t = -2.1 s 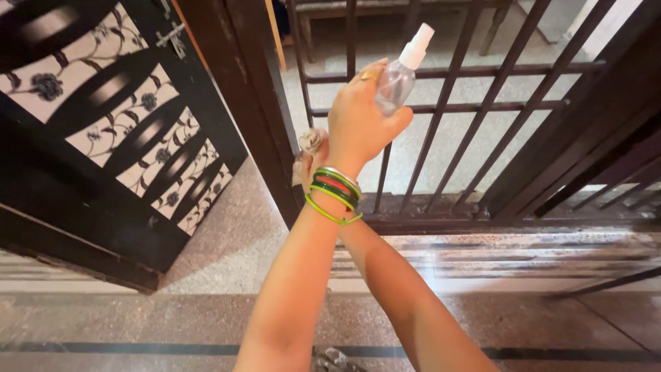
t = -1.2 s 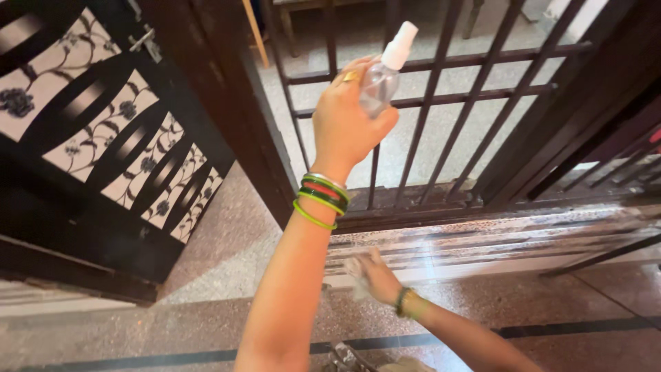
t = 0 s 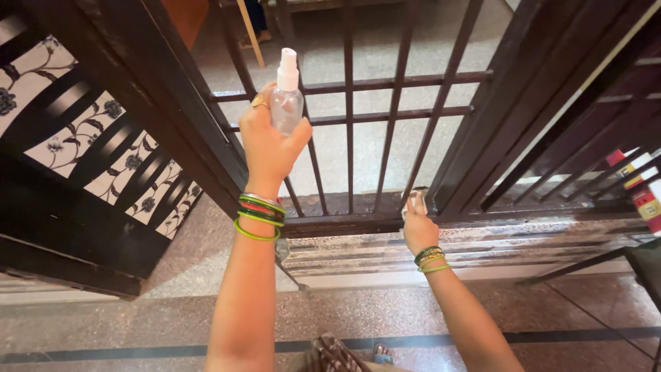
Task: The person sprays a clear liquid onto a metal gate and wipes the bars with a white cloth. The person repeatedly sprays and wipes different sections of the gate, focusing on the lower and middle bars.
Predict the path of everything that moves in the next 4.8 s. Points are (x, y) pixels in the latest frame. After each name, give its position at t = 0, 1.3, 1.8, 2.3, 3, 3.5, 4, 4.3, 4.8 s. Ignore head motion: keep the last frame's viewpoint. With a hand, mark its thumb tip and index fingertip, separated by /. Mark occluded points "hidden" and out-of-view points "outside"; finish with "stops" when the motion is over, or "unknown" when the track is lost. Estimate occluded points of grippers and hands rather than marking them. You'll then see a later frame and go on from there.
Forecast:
clear spray bottle with white nozzle: (287, 95) (289, 96) (292, 99) (293, 100) (291, 99) (291, 97) (295, 99) stops
white cleaning cloth: (413, 203) (382, 215) (361, 212) (361, 213) (335, 212) (336, 211) (306, 214) (312, 215) (313, 209)
right hand: (406, 215)/(407, 197) (385, 224)/(384, 204) (363, 227)/(359, 206) (367, 228)/(361, 206) (336, 222)/(338, 203) (335, 218)/(337, 202) (310, 225)/(304, 214) (310, 232)/(310, 213) (311, 222)/(310, 203)

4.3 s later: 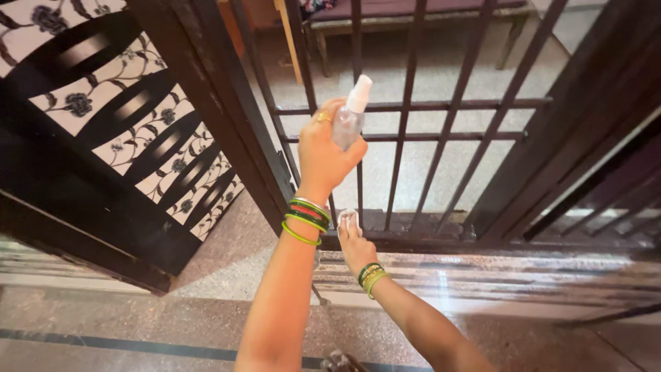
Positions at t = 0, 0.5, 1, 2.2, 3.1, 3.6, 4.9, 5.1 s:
clear spray bottle with white nozzle: (351, 116) (352, 112) (353, 108) (348, 108) (335, 107) (334, 106) (362, 112) (360, 111)
white cleaning cloth: (347, 220) (348, 215) (330, 235) (361, 242) (467, 232) (470, 239) (372, 217) (343, 215)
left hand: (357, 133)/(347, 98) (359, 132)/(348, 98) (360, 129)/(349, 96) (356, 128)/(344, 95) (354, 126)/(333, 91) (354, 124)/(338, 105) (367, 130)/(355, 94) (365, 130)/(355, 95)
right hand: (344, 237)/(346, 218) (345, 227)/(346, 209) (335, 251)/(328, 236) (363, 255)/(352, 242) (457, 248)/(460, 237) (462, 253)/(462, 253) (349, 240)/(355, 212) (321, 241)/(318, 229)

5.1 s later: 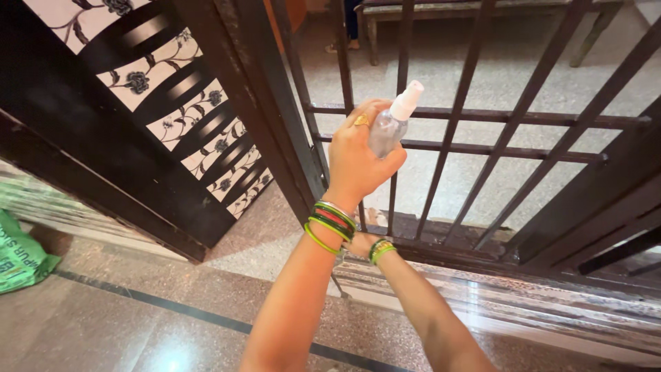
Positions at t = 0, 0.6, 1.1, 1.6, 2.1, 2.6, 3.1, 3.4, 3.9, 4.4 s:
clear spray bottle with white nozzle: (393, 123) (393, 125) (393, 123) (393, 124) (393, 125) (395, 125) (392, 126) (386, 127) (379, 127) (375, 123)
white cleaning cloth: (370, 220) (449, 239) (419, 232) (377, 229) (465, 251) (355, 238) (411, 245) (477, 266) (485, 246) (481, 243)
right hand: (344, 243)/(343, 230) (431, 246)/(435, 232) (388, 250)/(404, 245) (365, 242)/(365, 238) (459, 269)/(470, 247) (352, 263)/(349, 240) (418, 261)/(415, 245) (481, 284)/(481, 256) (481, 260)/(483, 240) (484, 251)/(488, 229)

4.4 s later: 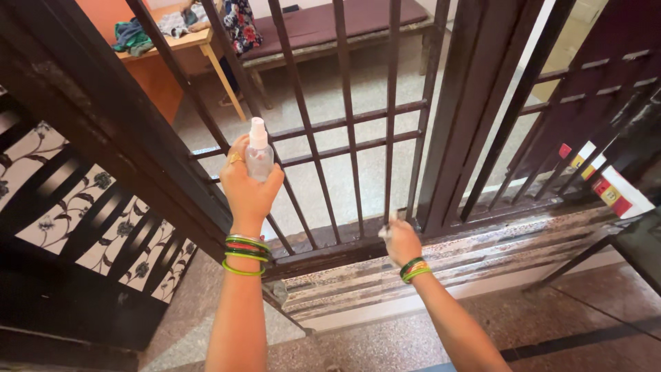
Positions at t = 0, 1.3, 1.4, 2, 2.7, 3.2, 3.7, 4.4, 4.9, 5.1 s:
clear spray bottle with white nozzle: (259, 153) (260, 151) (259, 152) (252, 154) (240, 145) stops
white cleaning cloth: (388, 228) (427, 182) (420, 149) (404, 204) (463, 122) (443, 164) (420, 229) (444, 122) (419, 208) (425, 228)
left hand: (275, 164)/(254, 136) (277, 162)/(254, 135) (276, 163)/(253, 136) (275, 164)/(244, 138) (265, 159)/(246, 145) (268, 159)/(247, 149) (265, 159)/(248, 151) (262, 161)/(242, 144) (262, 160)/(242, 141) (263, 159)/(241, 138)
right hand: (393, 233)/(389, 215) (421, 188)/(443, 165) (419, 155)/(436, 130) (402, 207)/(406, 194) (436, 151)/(448, 133) (421, 189)/(420, 173) (419, 242)/(410, 233) (427, 150)/(428, 140) (417, 229)/(406, 220) (419, 248)/(409, 242)

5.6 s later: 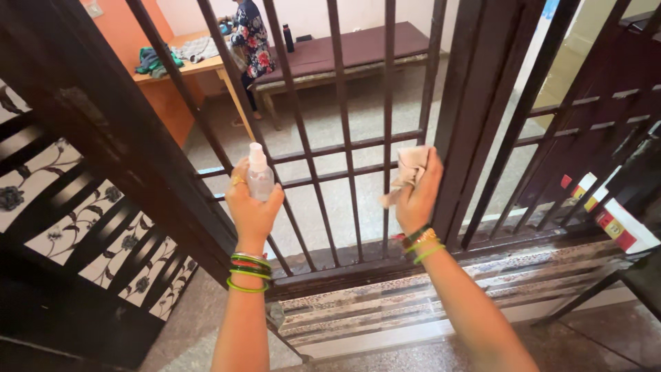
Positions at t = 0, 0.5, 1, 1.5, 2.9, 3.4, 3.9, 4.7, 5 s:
clear spray bottle with white nozzle: (259, 174) (264, 177) (265, 175) (259, 175) (261, 174) (267, 173) (266, 172) (264, 161) (267, 160)
white cleaning cloth: (408, 169) (408, 208) (406, 264) (377, 211) (356, 258) (321, 199) (336, 264) (307, 256) (317, 273)
left hand: (277, 184)/(252, 158) (276, 186)/(265, 165) (278, 187)/(265, 161) (274, 186)/(257, 161) (276, 188)/(261, 163) (278, 189)/(265, 163) (277, 191)/(265, 166) (274, 185)/(266, 168) (278, 185)/(268, 162)
right hand: (416, 185)/(431, 156) (405, 209)/(413, 195) (408, 263)/(417, 252) (378, 203)/(378, 196) (356, 263)/(362, 246) (318, 196)/(318, 188) (342, 271)/(336, 259) (314, 253)/(308, 243) (319, 277)/(319, 260)

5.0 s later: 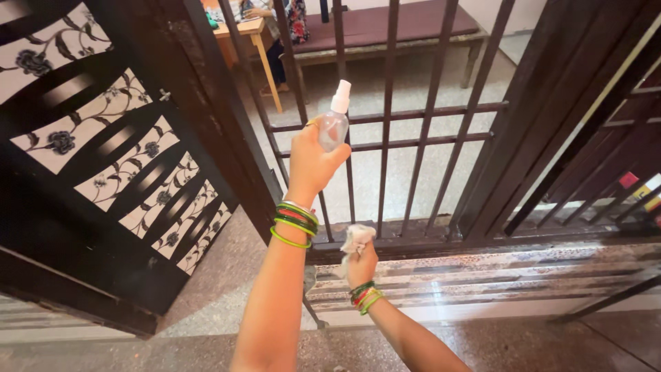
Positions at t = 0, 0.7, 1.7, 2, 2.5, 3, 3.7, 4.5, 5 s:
clear spray bottle with white nozzle: (335, 119) (332, 117) (233, 141) (232, 143) (244, 143) stops
white cleaning cloth: (355, 243) (319, 224) (287, 181) (305, 223) (312, 254) (325, 172) (352, 223) (355, 236) (392, 165)
left hand: (344, 146)/(334, 121) (339, 146)/(331, 130) (249, 151)/(248, 141) (248, 153)/(247, 143) (257, 156)/(253, 144) (259, 154)/(256, 141) stops
right hand: (356, 247)/(358, 231) (322, 222)/(323, 204) (277, 184)/(276, 175) (303, 227)/(298, 216) (320, 252)/(313, 248) (325, 183)/(334, 160) (354, 231)/(364, 212) (359, 235)/(358, 225) (396, 162)/(409, 148)

